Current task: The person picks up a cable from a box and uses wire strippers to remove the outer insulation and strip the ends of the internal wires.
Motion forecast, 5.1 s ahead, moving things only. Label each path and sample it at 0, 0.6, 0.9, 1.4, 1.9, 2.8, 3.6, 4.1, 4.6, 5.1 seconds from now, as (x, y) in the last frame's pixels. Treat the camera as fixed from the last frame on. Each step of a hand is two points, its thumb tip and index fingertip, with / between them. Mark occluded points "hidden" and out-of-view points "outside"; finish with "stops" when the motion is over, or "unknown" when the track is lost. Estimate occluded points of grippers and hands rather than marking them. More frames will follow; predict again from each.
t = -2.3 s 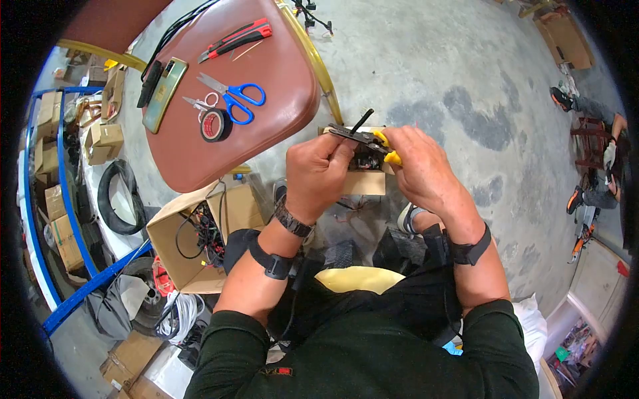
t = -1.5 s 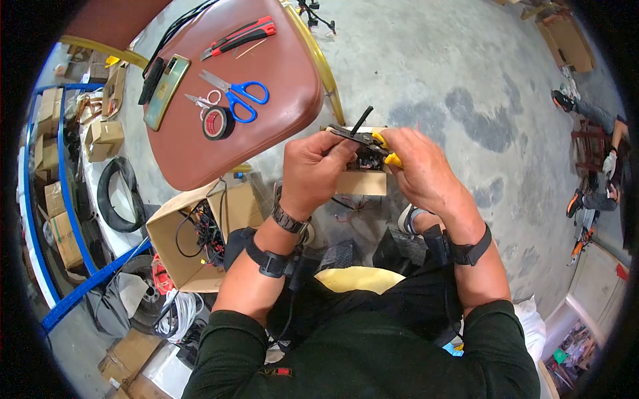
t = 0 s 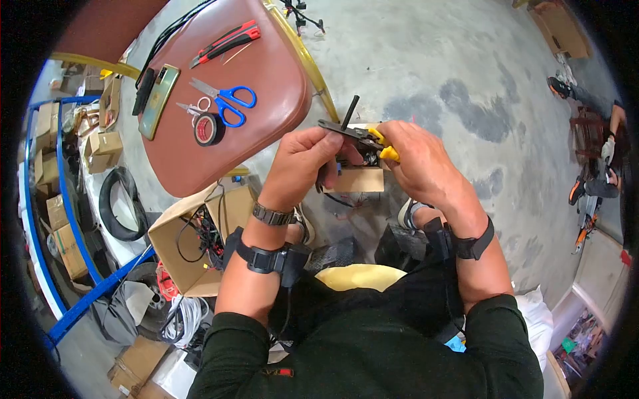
yellow-handled wire strippers: (366, 141) (364, 146) (364, 147) (368, 143) (367, 150) (382, 177) (366, 213) (333, 248) (338, 247) (343, 246)
black cable: (340, 133) (342, 134) (345, 137) (342, 135) (344, 139) (377, 162) (335, 174) (282, 224) (262, 259) (267, 274)
left hand: (339, 135)/(349, 147) (342, 141)/(347, 147) (345, 144)/(343, 148) (341, 140)/(352, 150) (343, 149)/(344, 150) (363, 164)/(360, 159) (332, 159)/(331, 158) (260, 198)/(250, 206) (226, 200)/(223, 216) (227, 195)/(226, 214)
right hand: (394, 153)/(389, 139) (387, 162)/(381, 144) (385, 165)/(388, 154) (397, 151)/(389, 141) (388, 168)/(387, 152) (370, 178)/(363, 149) (351, 198)/(341, 194) (310, 265)/(298, 244) (277, 292)/(272, 270) (291, 306)/(290, 277)

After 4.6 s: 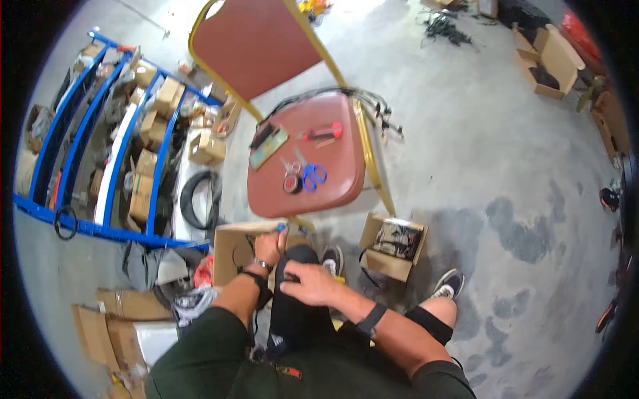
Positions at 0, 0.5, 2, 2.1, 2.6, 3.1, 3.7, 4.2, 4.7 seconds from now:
yellow-handled wire strippers: (331, 278) (335, 279) (369, 218) stops
black cable: (288, 275) (285, 282) (359, 202) (355, 203) (352, 204) (354, 204) stops
left hand: (285, 233)/(279, 243) (288, 229)/(281, 241) (356, 209)/(361, 207) (353, 209)/(357, 207) (349, 210)/(355, 208) (352, 210)/(356, 207) stops
right hand: (283, 288)/(289, 277) (285, 295)/(295, 281) (360, 238)/(375, 207) (366, 233)/(375, 208) (364, 231)/(365, 219) (366, 229)/(370, 215) stops

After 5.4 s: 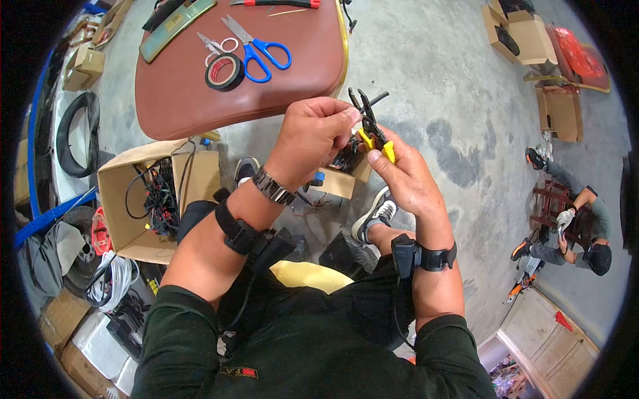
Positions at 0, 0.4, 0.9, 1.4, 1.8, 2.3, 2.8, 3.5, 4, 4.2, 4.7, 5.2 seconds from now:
yellow-handled wire strippers: (370, 128) (372, 127) (370, 130) (381, 132) (383, 132) (381, 134) (383, 133) (375, 137) (377, 121) (388, 122) (387, 110) (383, 121)
black cable: (362, 109) (364, 107) (354, 114) (374, 117) (376, 116) (376, 116) (377, 114) (372, 126) (369, 104) (377, 109) (378, 94) (381, 104)
left hand: (356, 110)/(359, 118) (356, 109)/(359, 118) (356, 122)/(354, 122) (365, 125)/(364, 127) (366, 126)/(367, 126) (364, 127)/(366, 120) (367, 125)/(368, 124) (361, 127)/(366, 126) (366, 108)/(367, 110) (371, 108)/(370, 111) (374, 98)/(373, 103) (374, 106)/(376, 112)
right hand: (371, 155)/(368, 128) (370, 154)/(372, 128) (370, 151)/(373, 129) (384, 143)/(382, 113) (395, 152)/(387, 118) (389, 146)/(383, 110) (397, 149)/(387, 120) (388, 139)/(382, 108) (393, 136)/(387, 111) (400, 130)/(395, 102) (404, 130)/(397, 102) (398, 134)/(390, 106)

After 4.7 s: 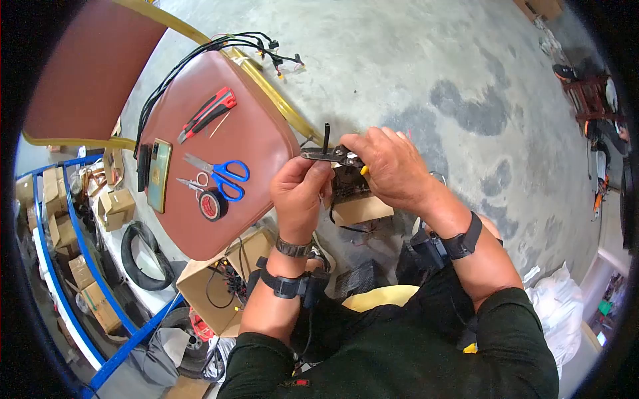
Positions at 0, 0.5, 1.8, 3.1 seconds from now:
yellow-handled wire strippers: (345, 157) (346, 171) (343, 175) (349, 179)
black cable: (324, 153) (325, 171) (319, 172) (327, 173)
left hand: (323, 161)/(326, 164) (318, 179)/(326, 180) (319, 181)/(322, 182) (322, 182)/(328, 180)
right hand: (373, 162)/(350, 143) (370, 171)/(342, 155) (363, 181)/(345, 165) (351, 198)/(338, 168)

